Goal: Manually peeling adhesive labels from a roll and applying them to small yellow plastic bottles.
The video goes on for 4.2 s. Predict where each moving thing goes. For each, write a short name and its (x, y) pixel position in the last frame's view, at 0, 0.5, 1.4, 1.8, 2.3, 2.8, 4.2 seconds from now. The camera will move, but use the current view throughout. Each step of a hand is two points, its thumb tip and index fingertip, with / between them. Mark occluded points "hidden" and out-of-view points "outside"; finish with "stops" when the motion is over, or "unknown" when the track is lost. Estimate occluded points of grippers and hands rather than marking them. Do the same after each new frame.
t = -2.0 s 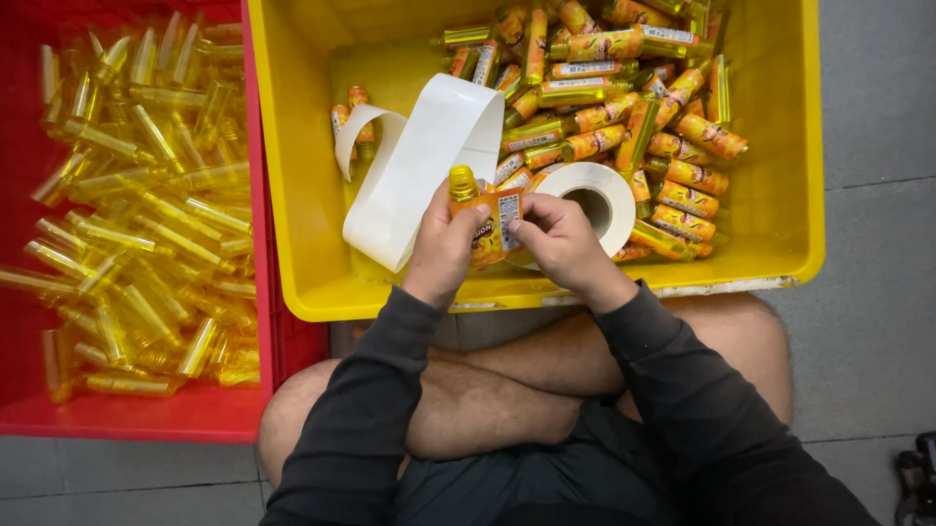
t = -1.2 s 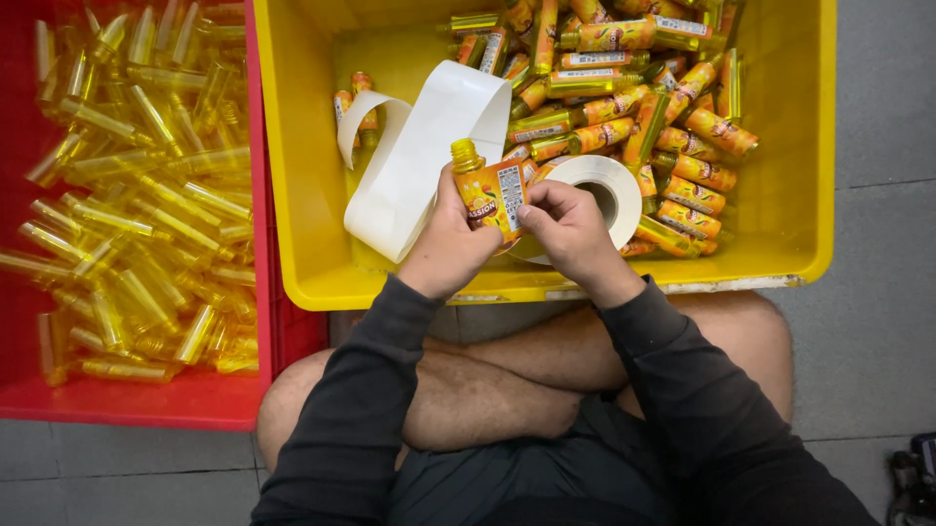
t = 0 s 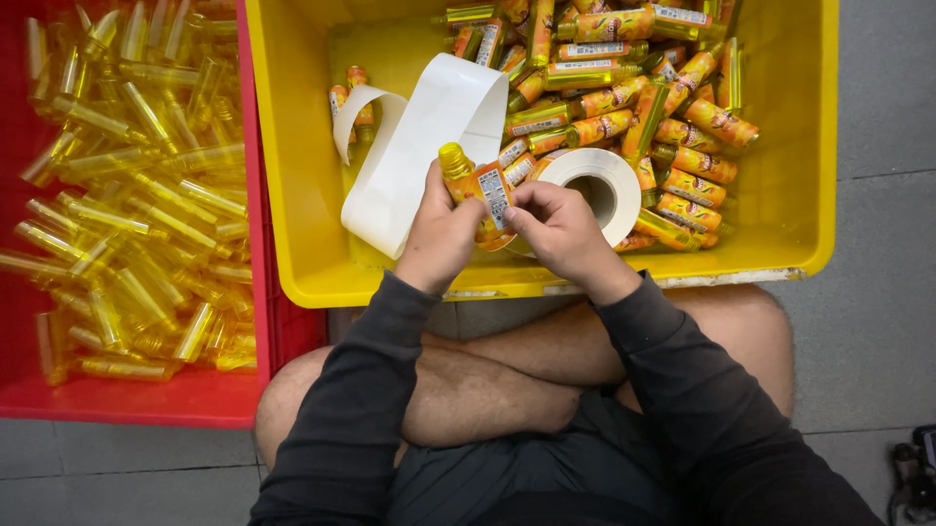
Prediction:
small yellow bottle with orange label: (474, 194) (473, 193) (467, 194) (463, 196) (457, 199) (451, 193) (464, 200)
left hand: (477, 208)/(469, 162) (484, 195)/(475, 158) (476, 201)/(464, 157) (477, 193)/(472, 165) (475, 186)/(471, 171) (478, 206)/(460, 160) (463, 162)/(472, 170)
right hand: (507, 214)/(502, 217) (501, 219)/(498, 223) (498, 222)/(496, 223) (492, 231)/(497, 232) (491, 235)/(498, 239) (493, 231)/(501, 230) (494, 236)/(504, 198)

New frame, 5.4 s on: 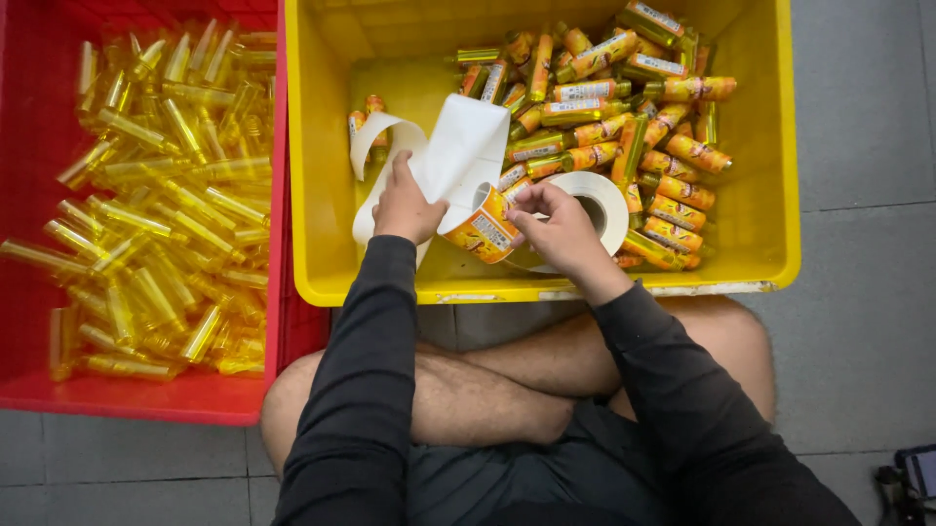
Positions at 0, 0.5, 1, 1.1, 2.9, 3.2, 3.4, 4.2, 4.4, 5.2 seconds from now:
white backing strip of label roll: (458, 161) (498, 208) (507, 203) (508, 207) (459, 214) (459, 211) (464, 213) (511, 195) (514, 203) (491, 230)
orange adhesive label: hidden hidden hidden hidden (468, 193) (469, 192) (474, 193) (529, 168) (525, 163) (498, 197)
left hand: (440, 201)/(404, 155) (490, 309)/(479, 241) (479, 259)/(476, 242) (467, 268)/(470, 248) (445, 235)/(425, 207) (447, 234)/(427, 204) (450, 232)/(431, 199) (495, 223)/(487, 153) (503, 258)/(503, 202) (493, 222)/(501, 209)
right hand: (514, 217)/(517, 199) (577, 173)/(554, 172) (550, 211)/(532, 190) (555, 196)/(535, 182) unknown

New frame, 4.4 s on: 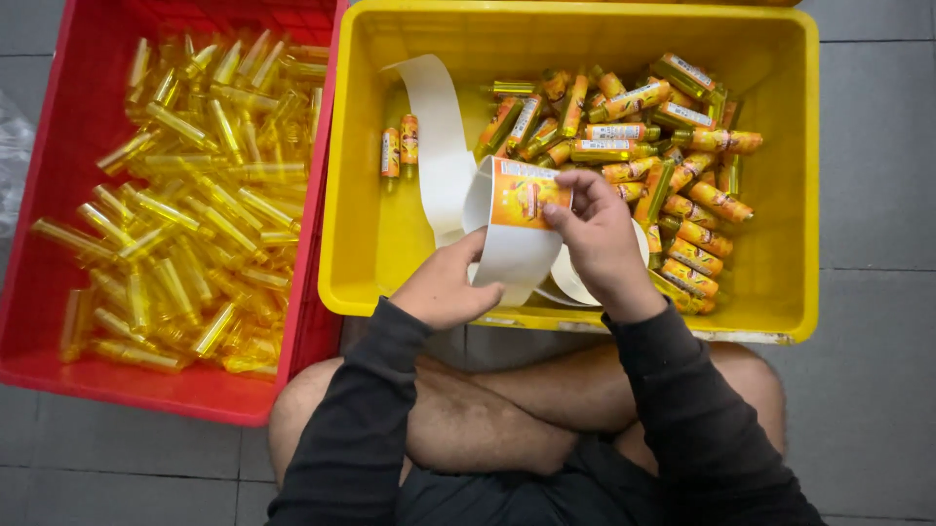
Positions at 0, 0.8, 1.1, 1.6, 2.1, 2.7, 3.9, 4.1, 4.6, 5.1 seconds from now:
white backing strip of label roll: (515, 234) (489, 257) (499, 265) (496, 262) (500, 264) (502, 265) (458, 194) stops
orange adhesive label: (529, 196) (499, 227) (500, 227) (505, 233) (510, 225) (509, 238) (403, 260) (294, 306) (180, 331) (376, 263)
left hand: (498, 286)/(504, 231) (492, 250)/(501, 238) (492, 258)/(507, 243) (500, 271)/(504, 243) (500, 261)/(504, 238) (498, 259)/(507, 255) (390, 292)/(361, 224) (271, 339)/(223, 288) (214, 331)/(204, 311) (201, 300)/(167, 279)
right hand: (550, 210)/(560, 182) (500, 245)/(501, 223) (512, 244)/(508, 230) (506, 243)/(502, 226) (509, 241)/(511, 217) (522, 237)/(513, 234) (436, 275)/(432, 243) (312, 296)/(318, 303) (200, 312)/(207, 320) (382, 260)/(390, 258)

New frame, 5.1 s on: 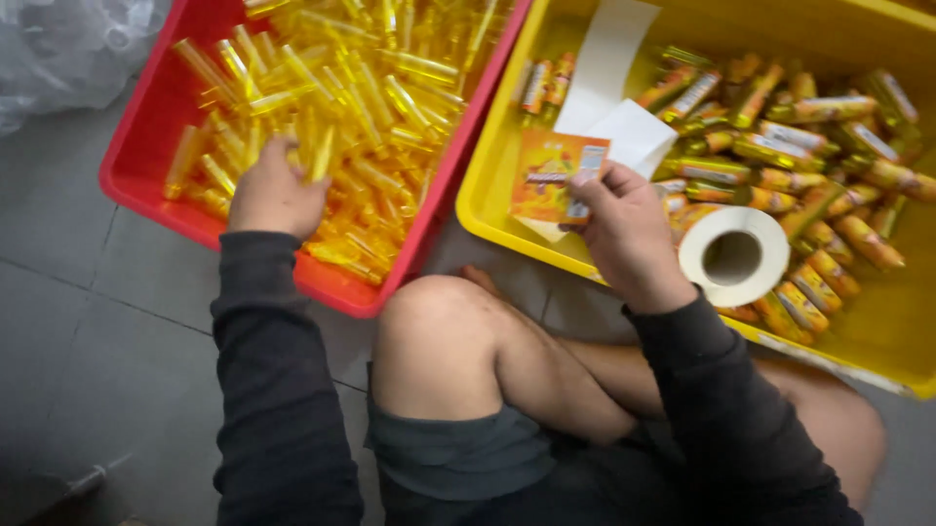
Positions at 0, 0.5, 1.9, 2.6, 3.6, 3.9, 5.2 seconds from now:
orange adhesive label: (560, 178) (778, 201) (703, 201) (713, 201) (724, 202) stops
small clear yellow bottle: (297, 158) (674, 170) (697, 163) (695, 163) (686, 169) (683, 170) (683, 178)
left hand: (329, 183)/(295, 153) (653, 182)/(671, 138) (691, 152)/(701, 131) (694, 155)/(701, 129) (679, 175)/(688, 129) (676, 179)/(684, 130) (677, 178)/(681, 136)
right hand: (572, 176)/(573, 177) (792, 208)/(792, 196) (718, 201)/(714, 192) (727, 200)/(723, 187) (729, 201)/(735, 181) stops

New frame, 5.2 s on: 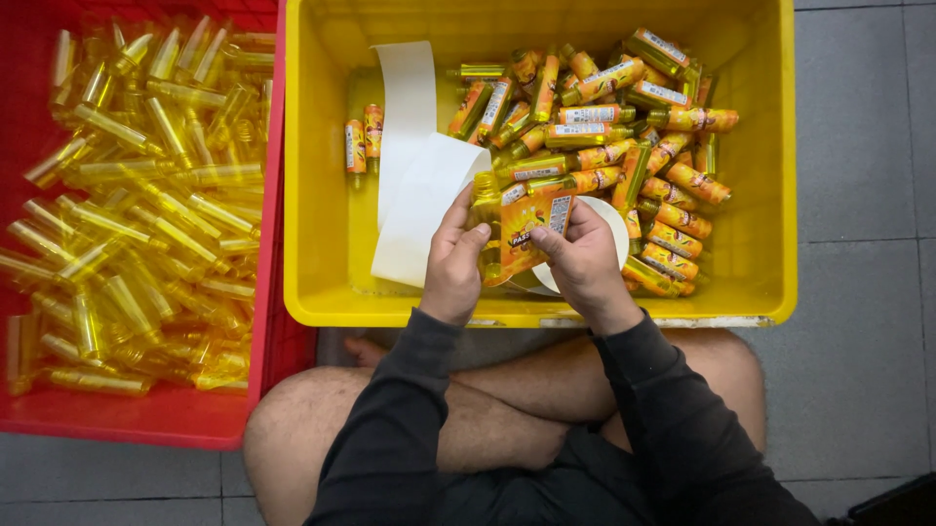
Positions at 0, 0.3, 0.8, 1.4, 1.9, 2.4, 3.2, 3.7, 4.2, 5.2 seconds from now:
left hand: (481, 227)/(476, 179) (483, 227)/(479, 179) (487, 225)/(481, 176) (488, 222)/(483, 175) (488, 221)/(483, 174) (490, 223)/(485, 174) (530, 262)/(502, 184) (500, 223)/(496, 187) (501, 220)/(508, 204) (500, 217)/(510, 205)
right hand: (534, 231)/(539, 203) (535, 230)/(541, 201) (538, 224)/(546, 199) (535, 225)/(545, 198) (532, 226)/(540, 202) (530, 224)/(539, 201) (531, 226)/(542, 201) (522, 228)/(533, 205) stops

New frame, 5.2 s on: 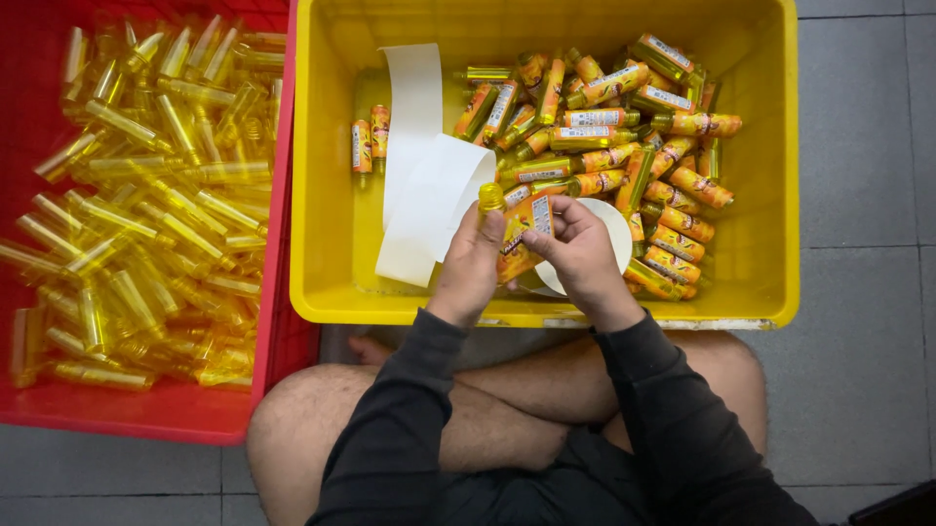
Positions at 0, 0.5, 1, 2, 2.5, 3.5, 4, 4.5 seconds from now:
small clear yellow bottle: (496, 229) (505, 225) (509, 222) (506, 222) stops
left hand: (505, 218)/(516, 207) (519, 224)/(522, 210) (534, 241)/(522, 205) (534, 257)/(507, 193) (510, 217)/(522, 203) (523, 225)/(517, 204) (525, 234)/(516, 201) (513, 226)/(513, 199)

